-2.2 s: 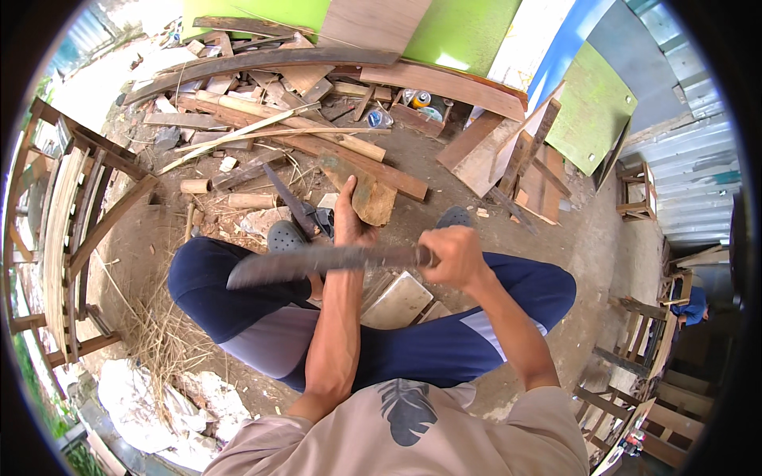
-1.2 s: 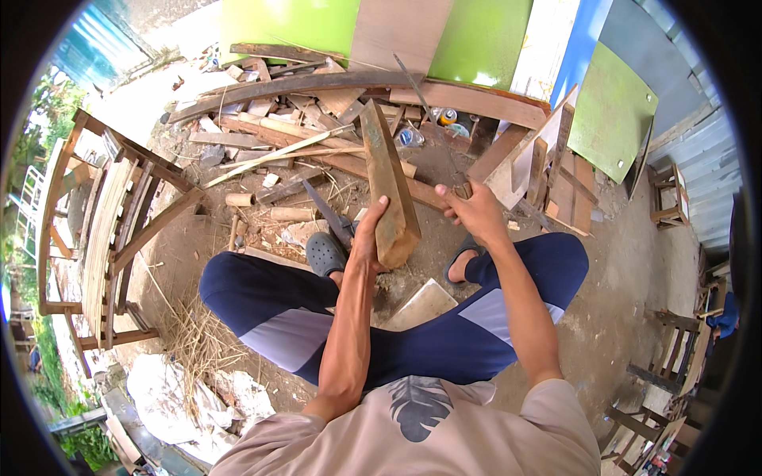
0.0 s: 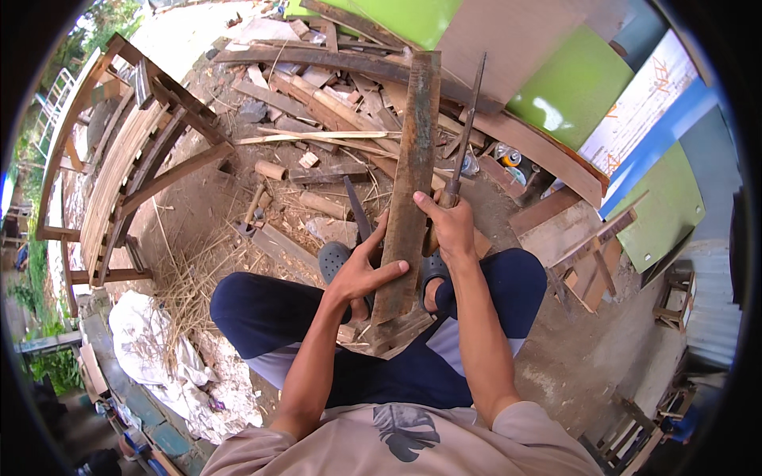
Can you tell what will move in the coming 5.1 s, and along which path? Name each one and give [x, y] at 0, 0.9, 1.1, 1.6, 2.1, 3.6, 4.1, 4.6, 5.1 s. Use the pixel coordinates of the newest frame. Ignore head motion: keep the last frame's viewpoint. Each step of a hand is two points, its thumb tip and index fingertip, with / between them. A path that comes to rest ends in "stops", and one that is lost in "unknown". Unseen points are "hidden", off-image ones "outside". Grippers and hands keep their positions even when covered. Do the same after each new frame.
weathered wooden beam: [412, 188] [313, 214] [296, 237] [296, 275] [246, 306] [298, 235] [306, 243] [252, 295] [250, 338]
machete with wooden handle: [466, 137] [350, 115] [321, 140] [301, 197] [256, 247] [314, 159] [347, 167] [331, 209] [347, 236]
left hand: [408, 266]/[389, 212] [355, 310]/[303, 285] [339, 307]/[298, 292] [322, 312]/[278, 304] [195, 344]/[191, 294] [278, 293]/[296, 294] [281, 295]/[311, 267] [221, 319]/[230, 311] [235, 331]/[235, 340]
right hand: [418, 197]/[433, 205] [316, 172]/[331, 173] [298, 197]/[310, 195] [289, 234]/[297, 233] [280, 287]/[295, 287] [294, 248]/[297, 226] [303, 241]/[313, 215] [313, 240]/[315, 236] [347, 264]/[351, 260]

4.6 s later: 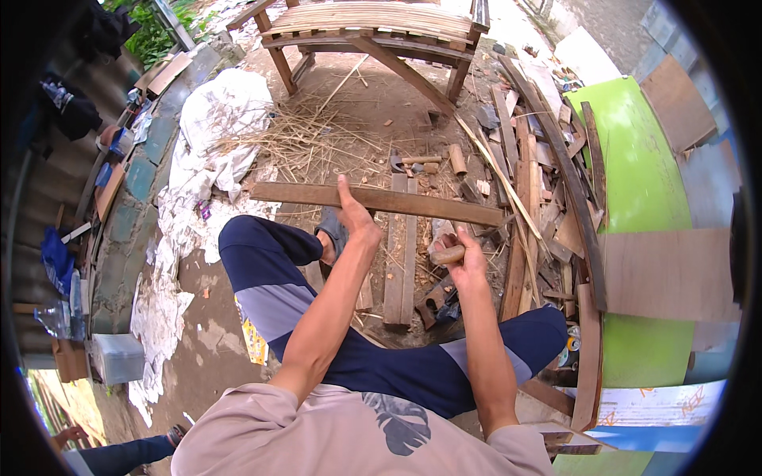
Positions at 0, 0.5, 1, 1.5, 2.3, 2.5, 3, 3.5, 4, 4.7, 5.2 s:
weathered wooden beam: [376, 200] [331, 216] [328, 222] [318, 236] stops
machete with wooden handle: [488, 231] [468, 255] [434, 268] [404, 269] [411, 261] [405, 271] [405, 267] [404, 271] [406, 255] [414, 257] [401, 275]
left hand: [341, 180]/[344, 185] [335, 199]/[318, 202] [300, 191]/[289, 208] [275, 208]/[274, 231] [277, 213]/[274, 239] [278, 211]/[278, 235] stops
right hand: [457, 230]/[456, 229] [446, 269]/[449, 270] [425, 280]/[436, 285] [401, 289]/[407, 291] [399, 286]/[404, 287] [400, 290]/[405, 294] [398, 286]/[400, 290] [396, 285]/[398, 291] [399, 277]/[402, 281] [399, 277]/[403, 282] [396, 290]/[399, 296]

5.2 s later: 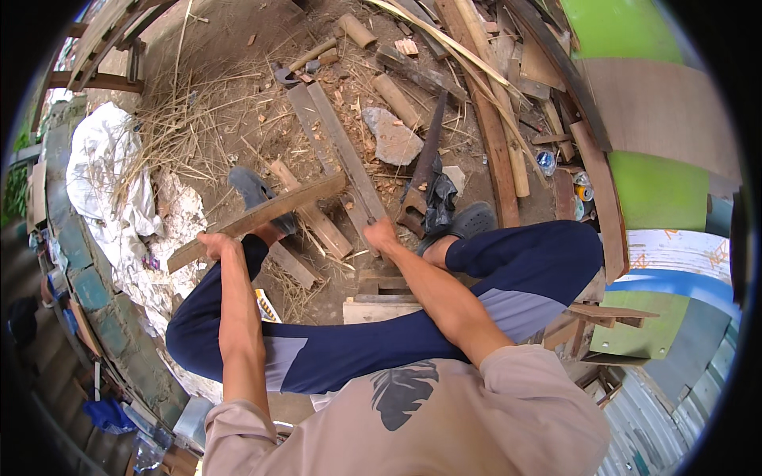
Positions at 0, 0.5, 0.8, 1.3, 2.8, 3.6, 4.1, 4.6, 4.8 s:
weathered wooden beam: [257, 217] [258, 217] [258, 218] [258, 218] [257, 221] [272, 195] [280, 198] stops
machete with wooden handle: [358, 199] [360, 204] [360, 164] [357, 194] [356, 184] [394, 148] [372, 129] [372, 160] [368, 153]
left hand: [197, 234]/[218, 243] [199, 236]/[218, 246] [198, 236]/[217, 247] [200, 234]/[218, 245] [200, 240]/[219, 254] [209, 222]/[229, 223] [217, 222]/[237, 231] stops
right hand: [363, 218]/[370, 220] [364, 222]/[371, 220] [356, 208]/[362, 208] [362, 214]/[368, 215] [366, 223]/[370, 220] [392, 191]/[400, 196] [371, 172]/[378, 176] stops

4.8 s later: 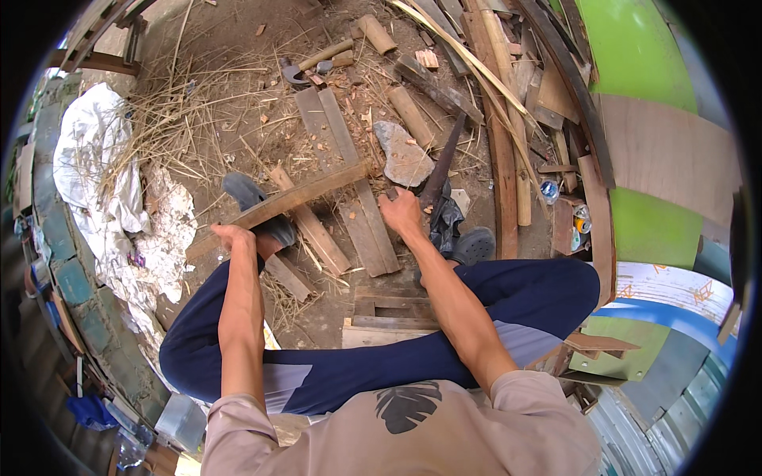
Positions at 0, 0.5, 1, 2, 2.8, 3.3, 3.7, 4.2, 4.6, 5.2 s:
weathered wooden beam: [280, 203] [278, 204] [282, 203] [280, 204] [280, 204] [272, 209] [278, 203] [255, 196] [252, 267] [268, 236]
machete with wooden handle: [382, 169] [386, 140] [384, 199] [381, 190] [382, 197] [383, 197] [393, 190] [476, 97] [534, 152] [483, 153]
left hand: [212, 221]/[232, 234] [214, 221]/[230, 235] [216, 217]/[231, 228] [216, 217]/[234, 231] [214, 216]/[232, 226] [211, 225]/[229, 244] [206, 229]/[216, 215] [154, 243]/[161, 214] [127, 289]/[129, 254] [156, 273]/[172, 231]
right hand: [384, 195]/[390, 199] [384, 196]/[391, 198] [385, 206]/[393, 210] [381, 218]/[388, 221] [385, 214]/[390, 218] [383, 222]/[393, 229] [392, 217]/[403, 221] [439, 177]/[443, 173] [463, 224]/[457, 210] [436, 189]/[427, 193]

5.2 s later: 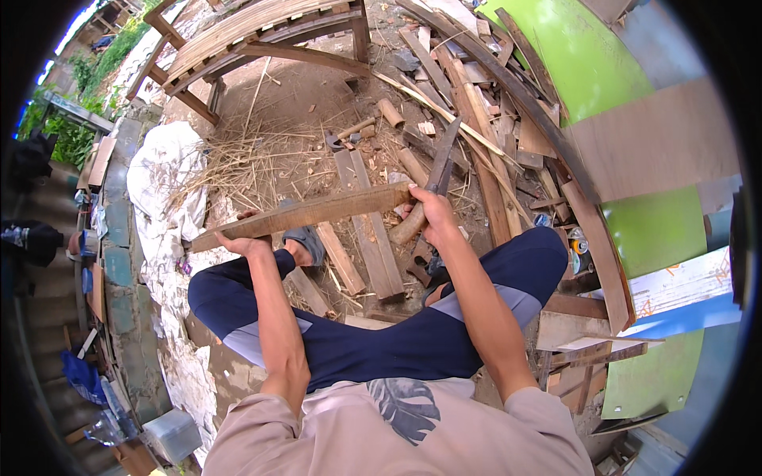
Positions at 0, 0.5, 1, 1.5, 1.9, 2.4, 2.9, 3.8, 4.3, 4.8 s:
weathered wooden beam: [302, 214] [300, 226] [305, 233] [307, 238] stops
machete with wooden handle: [442, 161] [400, 204] [378, 220] [377, 194] [388, 196] [393, 188] [389, 234] [392, 226] [405, 211] [384, 239]
left hand: [215, 231]/[236, 212] [242, 237]/[260, 247] [250, 236]/[259, 235] [253, 239]/[262, 237] stops
right hand: [413, 187]/[410, 194] [394, 224]/[410, 231] [378, 236]/[385, 242] [383, 225]/[387, 232] [386, 222]/[390, 231] [384, 226]/[388, 232] [389, 250]/[392, 257] [389, 245]/[395, 249] [390, 248]/[396, 255] [386, 256]/[390, 263]

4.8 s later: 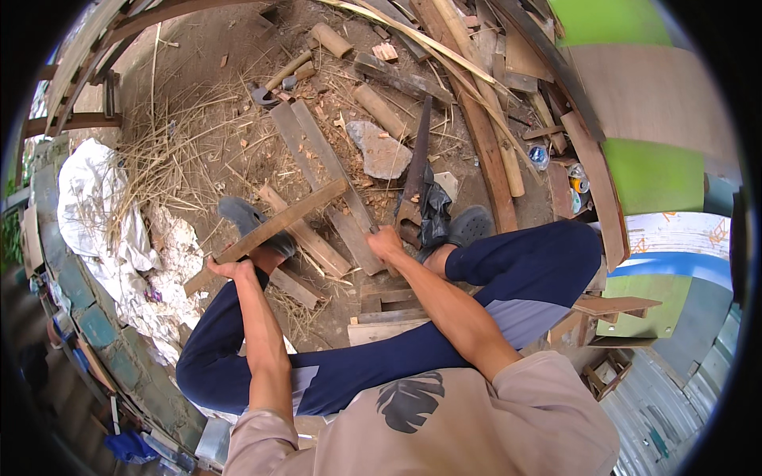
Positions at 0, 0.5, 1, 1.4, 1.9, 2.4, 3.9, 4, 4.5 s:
weathered wooden beam: [265, 231] [266, 226] [265, 224] [266, 225] [266, 227] [263, 230] [182, 228] [175, 220] [179, 261]
machete with wooden handle: [357, 207] [359, 184] [362, 209] [367, 208] [360, 199] [360, 208] [387, 168] [378, 157] [446, 117]
left hand: [207, 255]/[221, 244] [207, 256]/[218, 245] [206, 256]/[215, 244] [207, 256]/[215, 243] [208, 254]/[216, 242] [204, 253]/[213, 242] [108, 341]/[107, 300] [109, 339]/[104, 297] [115, 339]/[119, 298]
right hand: [366, 228]/[371, 233] [365, 214]/[370, 212] [368, 231]/[375, 231] [371, 229]/[377, 232] [368, 227]/[374, 229] [373, 235]/[382, 237] [469, 288]/[420, 241] [460, 286]/[415, 248] [464, 176]/[472, 168]

